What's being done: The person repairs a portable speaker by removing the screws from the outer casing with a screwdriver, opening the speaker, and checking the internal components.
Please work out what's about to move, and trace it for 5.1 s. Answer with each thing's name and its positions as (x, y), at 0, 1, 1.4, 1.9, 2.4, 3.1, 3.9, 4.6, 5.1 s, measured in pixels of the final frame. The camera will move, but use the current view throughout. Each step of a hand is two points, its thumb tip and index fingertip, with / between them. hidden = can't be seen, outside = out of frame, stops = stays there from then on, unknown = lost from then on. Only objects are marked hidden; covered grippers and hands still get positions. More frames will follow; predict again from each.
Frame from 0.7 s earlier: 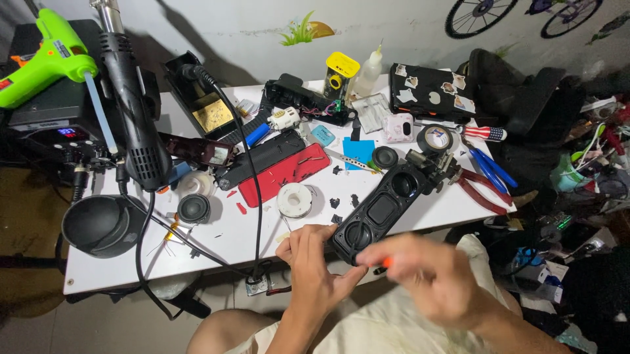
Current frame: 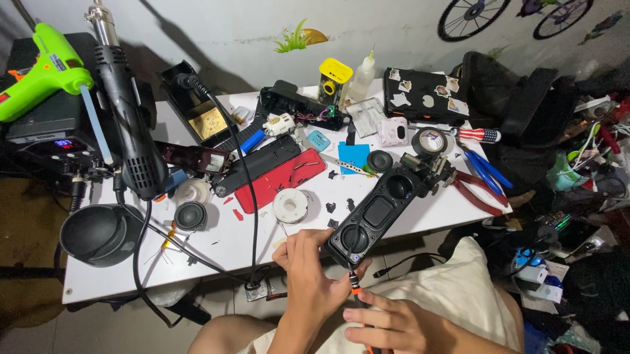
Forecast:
orange and black screwdriver: (360, 302) (366, 302) (361, 296) (363, 298) (365, 296) (370, 295) (448, 285) (406, 182) (404, 182)
black speaker front panel: (377, 213) (377, 213) (377, 213) (377, 213) (377, 213) (376, 212) (369, 218) (354, 251) (361, 254)
left hand: (366, 261)/(329, 233) (346, 260)/(339, 258) (345, 256)/(337, 264) (325, 248)/(319, 254) (319, 247)/(317, 251) (375, 245)/(348, 224) (371, 249)/(349, 213) (349, 257)/(331, 217) (351, 253)/(330, 217)
right hand: (367, 346)/(350, 333) (363, 349)/(361, 347) (362, 347)/(364, 347) (372, 347)/(362, 349) (375, 339)/(367, 344) (372, 345)/(376, 340) (468, 313)/(483, 321) (426, 192)/(386, 189) (407, 203)/(396, 195)

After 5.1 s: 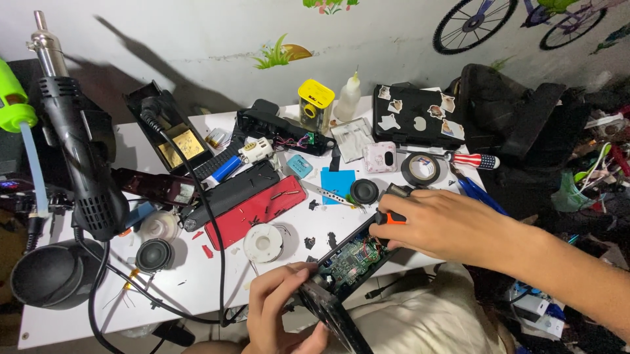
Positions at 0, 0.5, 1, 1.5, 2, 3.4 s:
orange and black screwdriver: (394, 217) (389, 214) (385, 213) (379, 215) (384, 208) (382, 201)
black speaker front panel: (335, 319) (343, 304) (351, 283) (352, 276) stops
left hand: (324, 314)/(304, 269) (327, 312)/(302, 274) (332, 308)/(302, 273) (333, 303)/(303, 270) stops
right hand: (396, 241)/(385, 232) (385, 251)/(383, 231) (386, 252)/(389, 234) (412, 236)/(393, 240) (400, 244)/(384, 242) (410, 214)/(388, 227)

